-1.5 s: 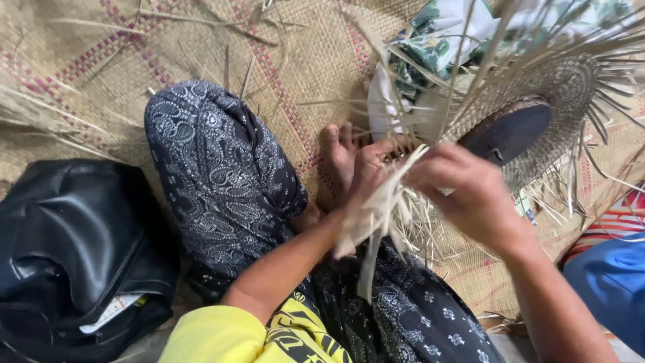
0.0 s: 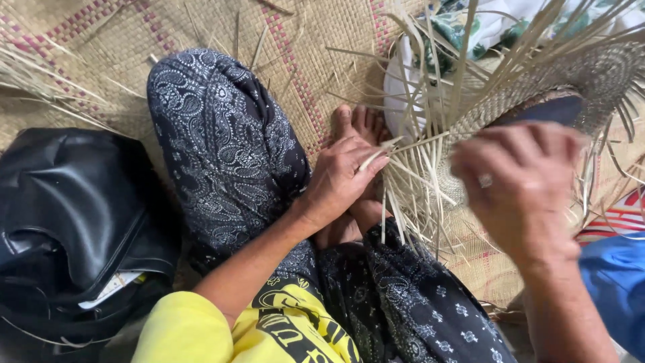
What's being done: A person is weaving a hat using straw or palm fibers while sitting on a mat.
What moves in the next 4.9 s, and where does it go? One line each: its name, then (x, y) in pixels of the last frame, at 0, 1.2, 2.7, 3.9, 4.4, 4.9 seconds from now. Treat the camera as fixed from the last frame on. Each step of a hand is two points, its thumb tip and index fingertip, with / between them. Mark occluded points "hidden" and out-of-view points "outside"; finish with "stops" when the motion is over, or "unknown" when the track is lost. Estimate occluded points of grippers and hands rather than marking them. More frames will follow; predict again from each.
partly woven straw hat on a dark round form: (524, 126) (502, 128) (501, 130) (517, 125) (537, 130) (531, 131)
left hand: (384, 160)/(383, 151) (384, 168)/(389, 158) (393, 173)/(396, 161) (411, 163)/(407, 151) (420, 159)/(406, 159) (410, 155)/(413, 150)
right hand: (457, 149)/(458, 147) (441, 164)/(418, 161) (393, 168)/(389, 158) (428, 159)/(414, 151) (428, 140)/(428, 140) (425, 142)/(426, 151)

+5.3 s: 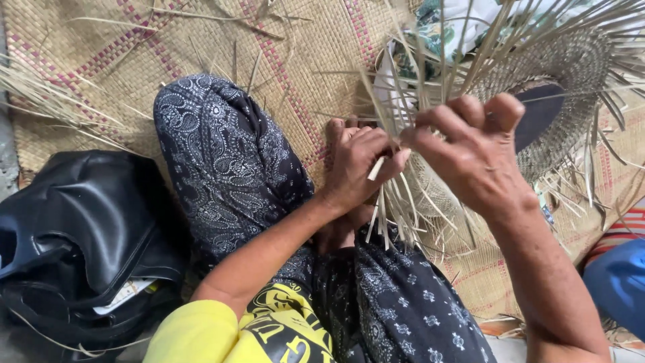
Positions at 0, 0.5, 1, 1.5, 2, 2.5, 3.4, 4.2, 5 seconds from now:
left hand: (407, 156)/(402, 152) (409, 157)/(410, 143) (405, 150)/(404, 140) (404, 151)/(407, 145) (407, 147)/(401, 142) (401, 142)/(406, 132) (408, 145)/(411, 143) (418, 157)/(422, 142) (419, 137)/(426, 129)
right hand: (405, 130)/(405, 130) (417, 143)/(413, 140) (415, 149)/(410, 137) (408, 125)/(408, 128) (432, 156)/(444, 156) (393, 108)/(415, 97) (428, 149)/(419, 155) (426, 133)/(427, 134) (439, 143)/(426, 138)

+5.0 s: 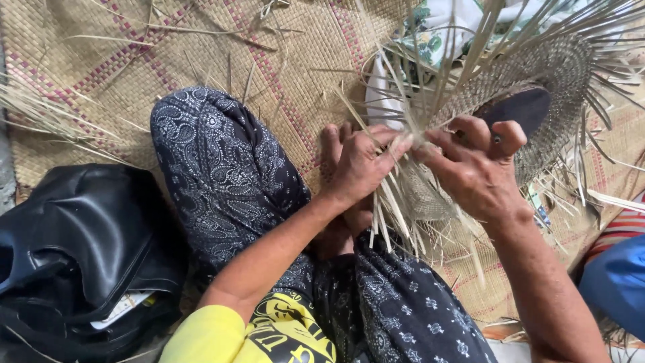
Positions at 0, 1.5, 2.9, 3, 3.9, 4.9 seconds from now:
left hand: (406, 142)/(412, 134) (412, 145)/(412, 131) (417, 140)/(413, 136) (418, 139)/(405, 143) (408, 137)/(407, 132) (425, 138)/(421, 132)
right hand: (426, 147)/(413, 143) (421, 137)/(425, 129) (439, 104)/(441, 124) (475, 114)/(472, 142) (434, 81)/(426, 93) (434, 126)/(431, 124)

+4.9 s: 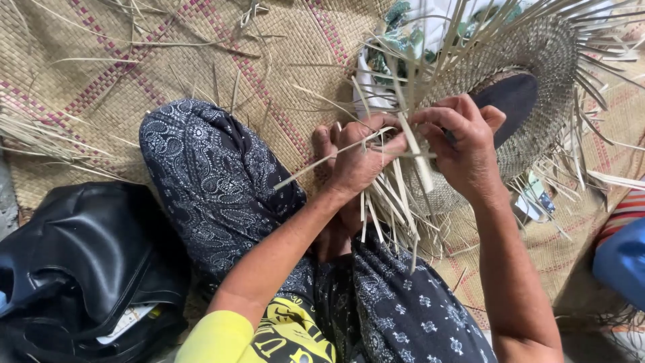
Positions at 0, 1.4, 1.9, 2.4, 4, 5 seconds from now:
partly woven straw hat on a dark round form: (489, 113) (493, 117) (495, 106) (483, 123) (487, 131) (482, 125)
left hand: (410, 135)/(406, 130) (411, 132)/(399, 123) (409, 120)/(397, 123) (398, 115)/(384, 130) (409, 135)/(404, 127) (362, 165)/(360, 161)
right hand: (418, 123)/(415, 121) (413, 132)/(416, 120) (433, 159)/(432, 159) (398, 218)/(386, 220) (418, 147)/(418, 137) (481, 131)/(484, 114)

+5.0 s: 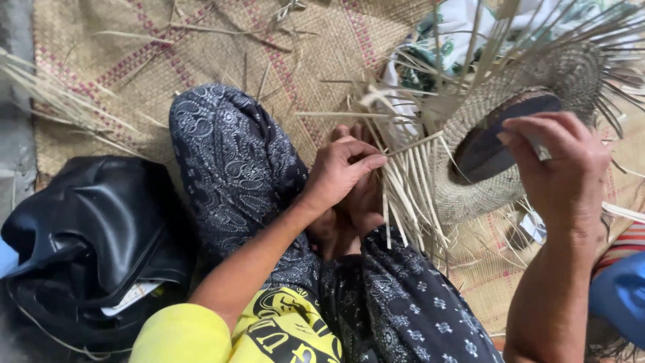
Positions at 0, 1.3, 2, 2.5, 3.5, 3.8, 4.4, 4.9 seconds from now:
partly woven straw hat on a dark round form: (506, 133) (506, 123) (514, 140) (516, 185) (524, 182) (509, 192) (503, 181) (523, 191)
left hand: (381, 163)/(380, 159) (374, 159)/(389, 161) (170, 78)/(158, 53) (286, 11)/outside outside unknown
right hand: (505, 139)/(510, 122) (398, 156)/(394, 155) (417, 148)/(407, 138) (382, 178)/(372, 171) (436, 169)/(414, 149) (418, 166)/(405, 149) (415, 154)/(421, 150) (431, 187)/(413, 185)

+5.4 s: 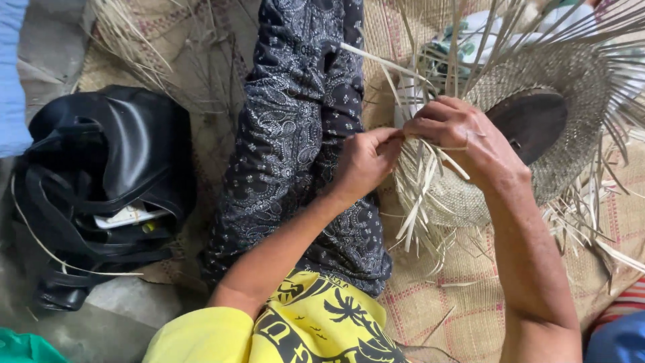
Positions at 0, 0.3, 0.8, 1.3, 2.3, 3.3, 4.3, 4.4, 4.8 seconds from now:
partly woven straw hat on a dark round form: (514, 131) (507, 118) (517, 104) (508, 128) (459, 168) (404, 164) (407, 162) (406, 163) (415, 165)
left hand: (402, 142)/(407, 136) (391, 138)/(404, 136) (402, 145)/(406, 141) (407, 148)/(410, 148) (351, 214)/(355, 220) (332, 202)/(328, 205) (342, 205)/(338, 208) (334, 202)/(335, 209) (350, 204)/(346, 209)
right hand: (416, 138)/(414, 135) (406, 134)/(408, 136) (410, 123)/(408, 124) (505, 157)/(516, 167) (459, 175)/(468, 191) (339, 200)/(331, 196) (349, 197)/(343, 194) (351, 202)/(349, 202) (343, 195)/(340, 194)

